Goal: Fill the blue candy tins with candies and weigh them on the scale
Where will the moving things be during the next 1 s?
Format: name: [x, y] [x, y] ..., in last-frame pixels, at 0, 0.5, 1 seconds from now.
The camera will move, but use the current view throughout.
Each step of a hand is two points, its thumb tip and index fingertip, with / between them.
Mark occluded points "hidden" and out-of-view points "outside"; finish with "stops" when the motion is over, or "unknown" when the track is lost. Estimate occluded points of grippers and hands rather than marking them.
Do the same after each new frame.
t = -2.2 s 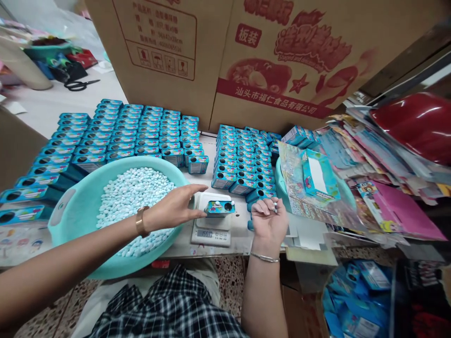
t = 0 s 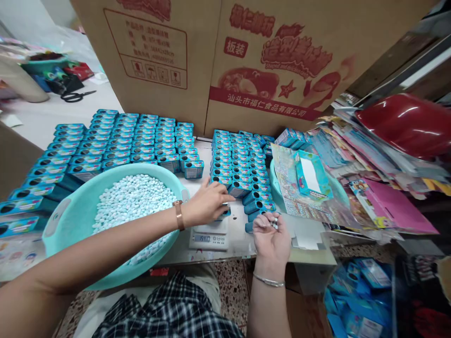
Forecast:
blue candy tin: [223, 212] [223, 212] [211, 188]
left hand: [229, 207]/[235, 202] [218, 206]/[238, 213] [203, 199]/[203, 190]

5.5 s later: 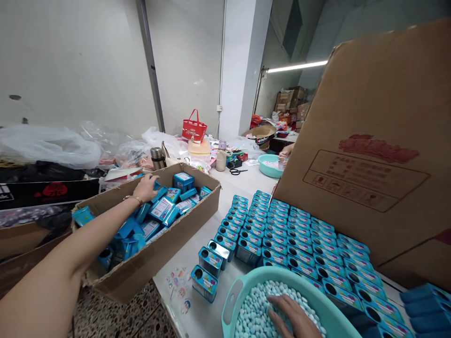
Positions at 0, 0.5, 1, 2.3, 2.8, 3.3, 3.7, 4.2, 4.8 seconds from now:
blue candy tin: hidden hidden [212, 185] [256, 313] outside [286, 337] [298, 336] [303, 337] outside
blue candy tin: hidden hidden [207, 194] [238, 326] outside outside outside outside outside
left hand: [160, 193]/[159, 180] [174, 193]/[168, 185] [201, 182]/[203, 174] [238, 315]/[233, 293] outside/[282, 311] outside/[287, 305] outside/[294, 312] outside/[298, 313] outside/[302, 322]

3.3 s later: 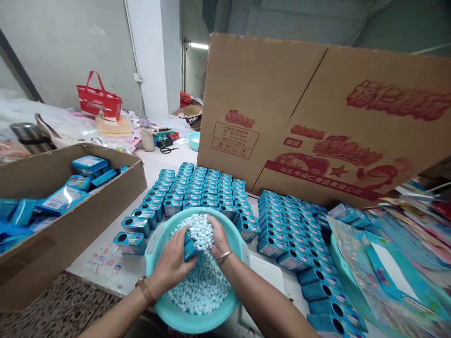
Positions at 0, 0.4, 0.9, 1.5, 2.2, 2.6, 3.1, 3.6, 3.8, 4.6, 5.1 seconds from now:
blue candy tin: [190, 240] [194, 234] [197, 234] [197, 235] [190, 244] [194, 240] [196, 237] [195, 236] [191, 237] [197, 243] [188, 248]
blue candy tin: [190, 250] [194, 245] [197, 245] [198, 246] [187, 252] [192, 245] [197, 247] [197, 247] [193, 248] [195, 258] [183, 263]
left hand: [194, 252]/[191, 224] [196, 249]/[192, 224] [197, 249]/[195, 224] [200, 253]/[196, 227] [190, 257]/[187, 236] [192, 247]/[187, 236] [197, 250]/[193, 227] [195, 254]/[196, 228] [197, 255]/[194, 229] [204, 269]/[199, 234] [189, 274]/[189, 233]
right hand: [207, 213]/[203, 216] [208, 211]/[207, 212] [208, 212]/[207, 216] [210, 215]/[207, 217] [215, 220]/[214, 217] [200, 218]/[201, 223] [205, 214]/[204, 218] [206, 217]/[203, 221] [206, 220]/[202, 223] [221, 222]/[214, 226] [234, 229]/[231, 233]

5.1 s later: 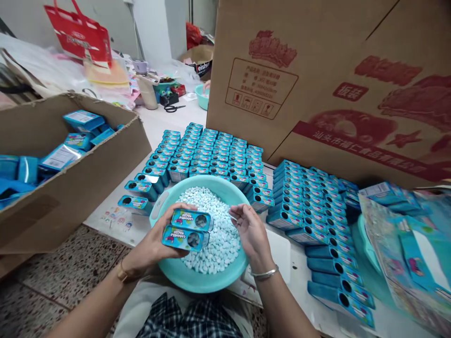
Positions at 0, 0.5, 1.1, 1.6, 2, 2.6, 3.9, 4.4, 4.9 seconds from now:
blue candy tin: [192, 221] [256, 199] [299, 247] [289, 252] stops
blue candy tin: [184, 238] [257, 223] [305, 263] [293, 263] [235, 242] [188, 224] hidden hidden hidden
handful of pale blue candies: hidden hidden hidden hidden hidden [223, 230] [349, 261] [341, 255] [373, 273]
left hand: [191, 250]/[192, 207] [262, 241]/[261, 190] [309, 280]/[310, 255] [301, 283]/[288, 242] unknown
right hand: [245, 205]/[241, 208] [277, 238]/[273, 242] [380, 310]/[368, 308] [380, 306]/[367, 301] [206, 248]/[211, 233] [226, 214]/[221, 214] [366, 245]/[352, 245] [355, 242]/[343, 242] [378, 257]/[379, 263]

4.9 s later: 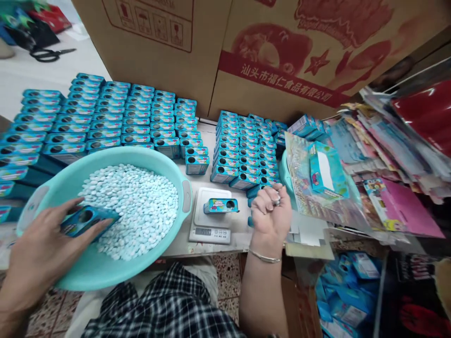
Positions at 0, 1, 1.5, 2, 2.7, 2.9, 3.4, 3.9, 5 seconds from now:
blue candy tin: [221, 206] [224, 205] [235, 208] [235, 205] [219, 206] stops
handful of pale blue candies: [276, 200] [259, 213] hidden hidden [273, 214] [273, 213] [263, 217] hidden hidden
right hand: [280, 185]/[280, 191] [270, 202]/[267, 204] unknown

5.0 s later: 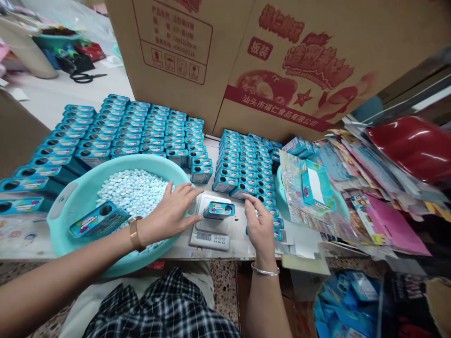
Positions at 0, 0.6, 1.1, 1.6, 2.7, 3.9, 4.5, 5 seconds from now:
blue candy tin: [220, 210] [225, 210] [233, 211] hidden [242, 201] stops
blue candy tin: [99, 222] [99, 222] [99, 222] [99, 222] [221, 207] [219, 206] [226, 202] [218, 209]
handful of pale blue candies: hidden [269, 226] [303, 254] [300, 259] [268, 232] [254, 203] [239, 193] [268, 204]
left hand: [201, 216]/[205, 193] [223, 219]/[230, 201] [242, 202]/[239, 196] unknown
right hand: [248, 202]/[242, 197] [275, 206]/[267, 208] [310, 232]/[299, 230] [304, 238]/[294, 236] [269, 215]/[270, 219] [259, 187]/[257, 192] [249, 180]/[241, 185] [273, 190]/[269, 196]

